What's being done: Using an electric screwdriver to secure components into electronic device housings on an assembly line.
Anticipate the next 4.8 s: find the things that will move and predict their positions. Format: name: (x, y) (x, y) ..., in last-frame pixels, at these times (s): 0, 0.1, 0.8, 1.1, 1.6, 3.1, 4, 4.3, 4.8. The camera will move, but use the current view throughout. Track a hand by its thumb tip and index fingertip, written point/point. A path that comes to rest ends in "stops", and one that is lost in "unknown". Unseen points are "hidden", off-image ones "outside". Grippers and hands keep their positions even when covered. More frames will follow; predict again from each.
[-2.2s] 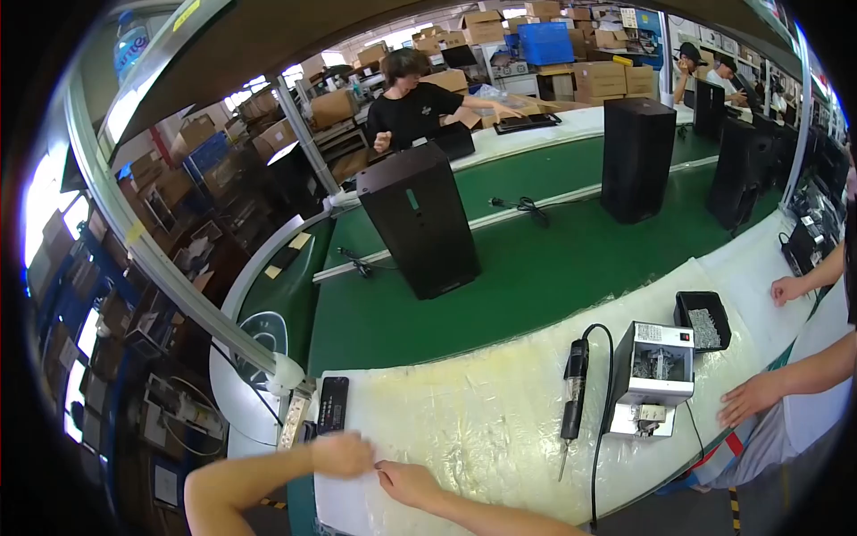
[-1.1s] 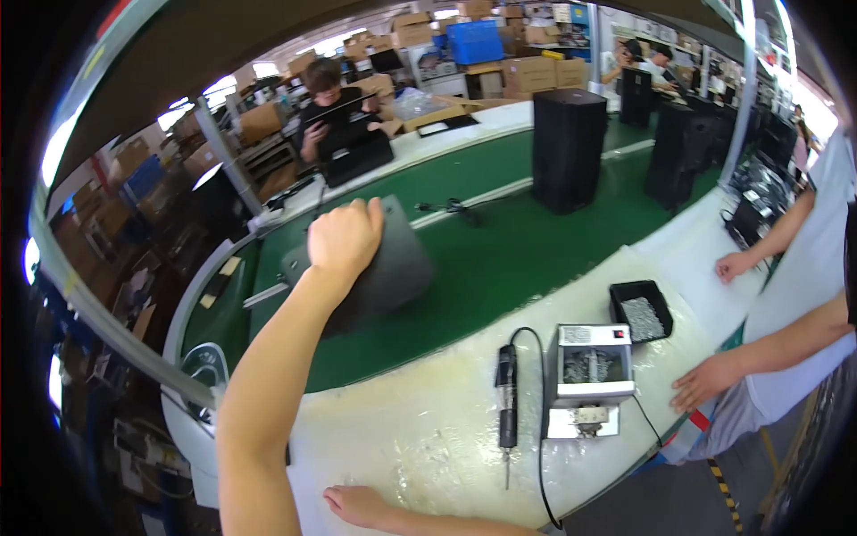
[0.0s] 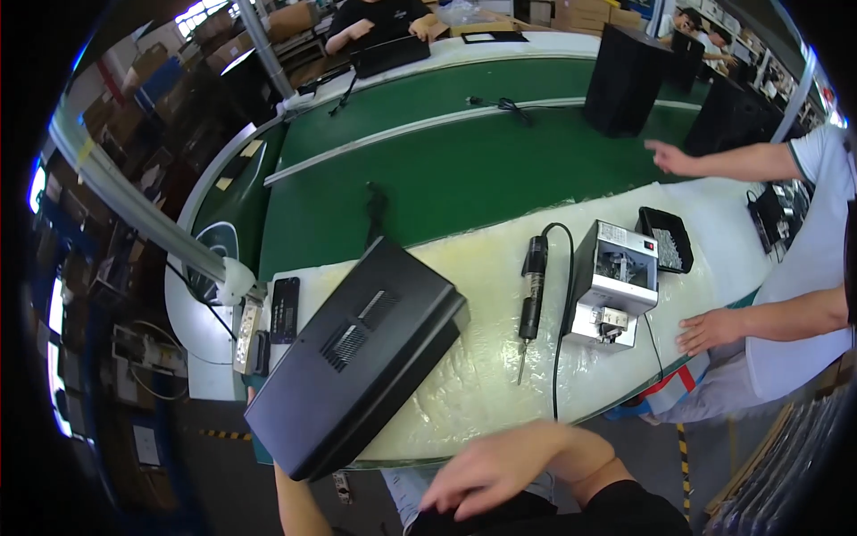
black device housing with power cord: (356, 359) (363, 356) (387, 371) (391, 364) (371, 367) (389, 383) stops
black corded electric screwdriver: (532, 292) (532, 292) (577, 322) (637, 334) (650, 345) (666, 289) (378, 148) (372, 152) (700, 217)
left hand: (207, 317)/(221, 300) (193, 296)/(213, 278) (185, 258)/(219, 240) (198, 249)/(230, 231) (189, 264)/(221, 246) (447, 316)/(426, 281) (445, 318)/(430, 295) (447, 317)/(431, 296) (439, 314)/(425, 279)
right hand: (464, 512)/(435, 506) (509, 327)/(505, 314) (567, 318)/(580, 278) (669, 325)/(655, 282) (634, 344)/(661, 316) (667, 277)/(683, 252) (322, 200)/(385, 99) (320, 206)/(389, 86) (680, 210)/(709, 179)

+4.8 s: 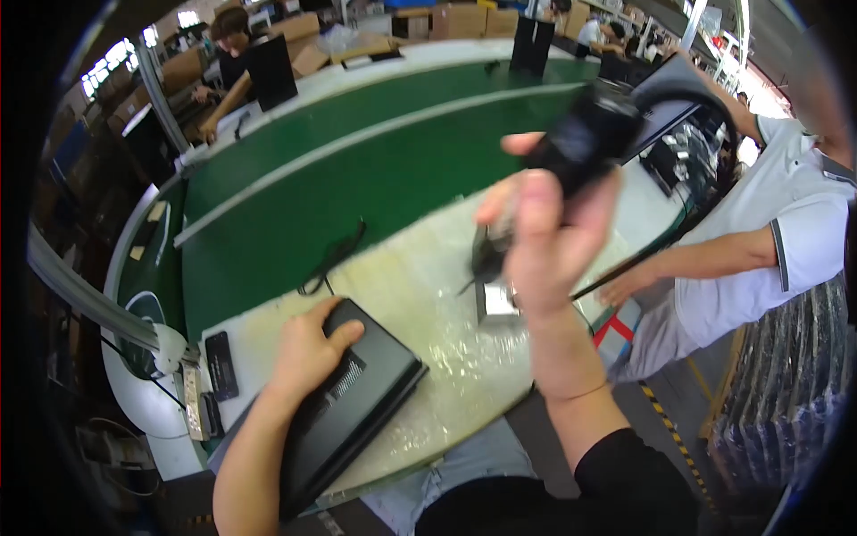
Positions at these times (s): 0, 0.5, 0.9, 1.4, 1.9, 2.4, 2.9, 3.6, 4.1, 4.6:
black device housing with power cord: (337, 402) (347, 401) (328, 403) (320, 417) (301, 443) (319, 437) (316, 431) (313, 427) (325, 406) (273, 420)
black corded electric screwdriver: (549, 174) (571, 259) (597, 252) (182, 303) (142, 337) (130, 339) (125, 344) (251, 214) (447, 142) (593, 209)
left hand: (358, 328)/(339, 300) (323, 359)/(306, 325) (228, 438)/(225, 430) (231, 457)/(224, 437) (233, 461)/(225, 443) (296, 416)/(270, 367) (297, 418)/(275, 378) (250, 426)/(238, 403) (114, 335)/(133, 319) (130, 390)/(136, 371)
right hand: (529, 174)/(557, 143) (548, 263)/(582, 237) (623, 253)/(620, 190) (138, 289)/(168, 185) (135, 368)/(132, 296) (133, 395)/(112, 277) (143, 407)/(118, 294) (219, 278)/(259, 158) (434, 98)/(440, 107) (592, 191)/(599, 180)

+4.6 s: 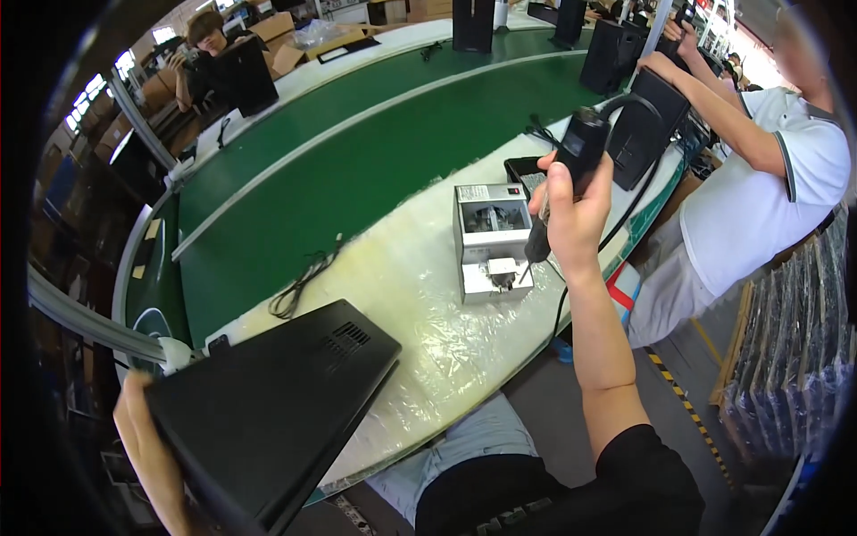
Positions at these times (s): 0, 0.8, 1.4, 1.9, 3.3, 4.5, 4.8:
black device housing with power cord: (274, 409) (295, 356) (303, 351) (302, 350) (322, 340) (335, 391) (337, 393)
black corded electric screwdriver: (562, 185) (497, 15) (186, 53) (190, 71) (617, 234) (186, 284) (181, 292)
left hand: (146, 393)/(151, 377) (314, 282)/(301, 236) (325, 278)/(306, 234) (327, 278)/(311, 245) (221, 304)/(252, 328) (315, 377)/(297, 348) (317, 379)/(299, 350)
right hand: (558, 166)/(567, 154) outside unknown

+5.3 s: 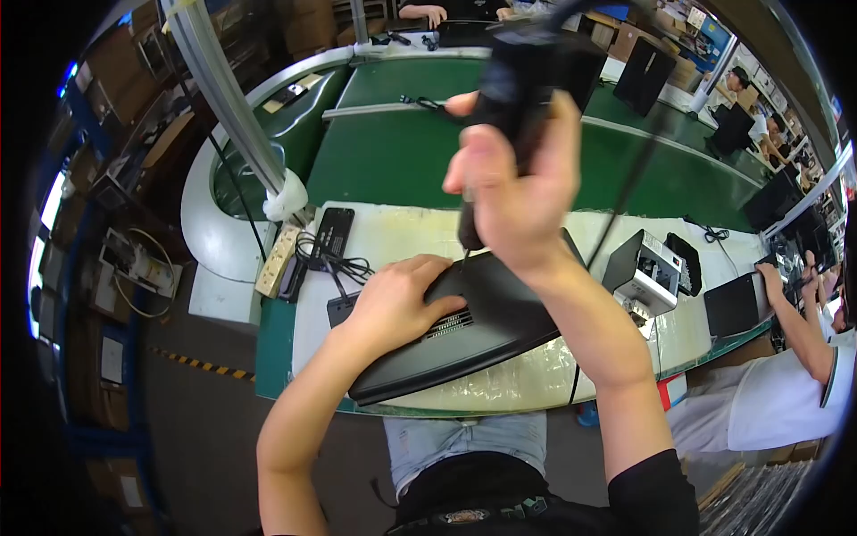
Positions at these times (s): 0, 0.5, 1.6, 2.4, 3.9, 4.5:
black device housing with power cord: (462, 328) (474, 309) (495, 326) (522, 288) (483, 332) (508, 316)
black corded electric screwdriver: (498, 141) (703, 300) (491, 157) (325, 174) (537, 186) (442, 187)
left hand: (449, 298)/(442, 261) (349, 311)/(341, 286) (425, 310)/(400, 289) (404, 317)/(381, 283) (412, 316)/(396, 288) (421, 317)/(403, 290)
right hand: (499, 127)/(525, 81) (715, 287)/(733, 281) (416, 185)/(461, 87) (315, 235)/(374, 110) (533, 200)/(511, 89) (336, 249)/(378, 155)

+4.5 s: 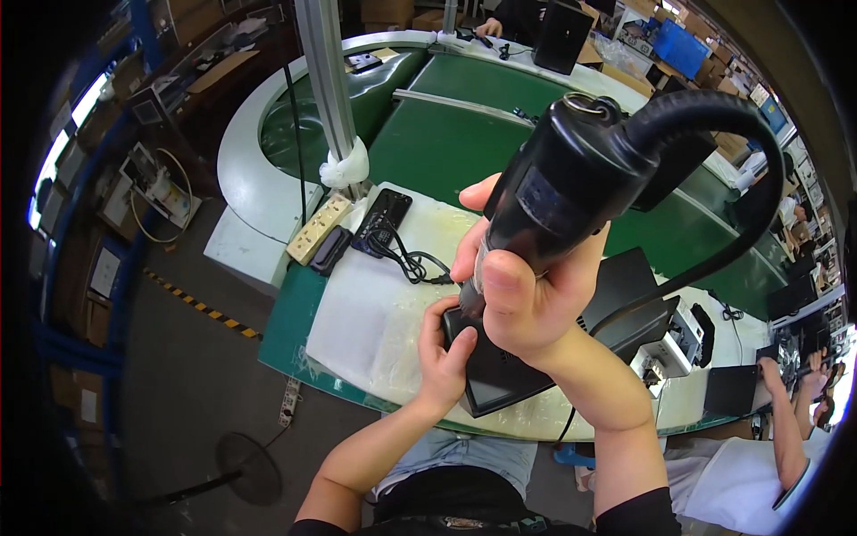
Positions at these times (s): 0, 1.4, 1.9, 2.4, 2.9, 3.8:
black device housing with power cord: (549, 348) (622, 231) (660, 171) (679, 177) stops
black corded electric screwdriver: (542, 214) (578, 407) (574, 399) (574, 402) (579, 338) (606, 313)
left hand: (472, 331)/(458, 299) (574, 247)/(585, 246) (613, 116)/(612, 136) (620, 131)/(618, 126) (494, 269)/(501, 272) (488, 258)/(493, 258)
right hand: (496, 267)/(536, 174) (589, 394)/(572, 376) (575, 379)/(560, 373) (576, 381)/(561, 374) (581, 309)/(580, 312) (481, 246)/(472, 240)

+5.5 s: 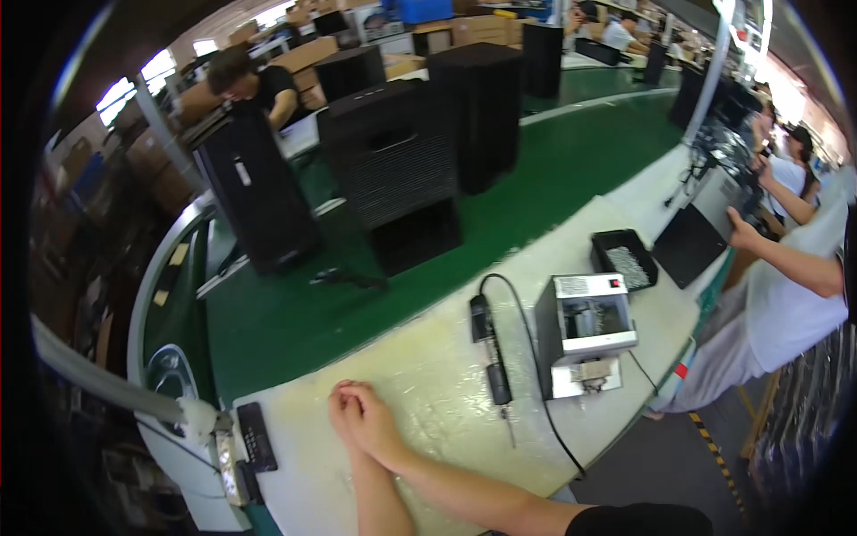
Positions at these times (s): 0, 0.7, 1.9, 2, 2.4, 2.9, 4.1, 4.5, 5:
black corded electric screwdriver: (491, 355) (491, 355) (491, 355) (491, 355) (491, 355) (491, 355) (491, 355) (477, 352) (578, 422)
black device housing with power cord: (257, 192) (257, 192) (257, 192) (257, 192) (275, 200) (320, 282) outside outside (366, 493)
left hand: (356, 391)/(365, 386) (337, 391)/(348, 384) (259, 258)/(255, 228) (231, 221)/(219, 184) (237, 219)/(216, 187) (276, 213)/(261, 247) (112, 482)/(158, 501) (146, 445)/(192, 478) (166, 431)/(192, 448)
right hand: (348, 398)/(342, 390) (351, 400)/(344, 393) (346, 400)/(344, 390) (344, 400)/(341, 392) (340, 398)/(338, 391) (353, 372)/(344, 363) (398, 442)/(387, 423) (466, 336)/(481, 325) (571, 434)/(577, 397)

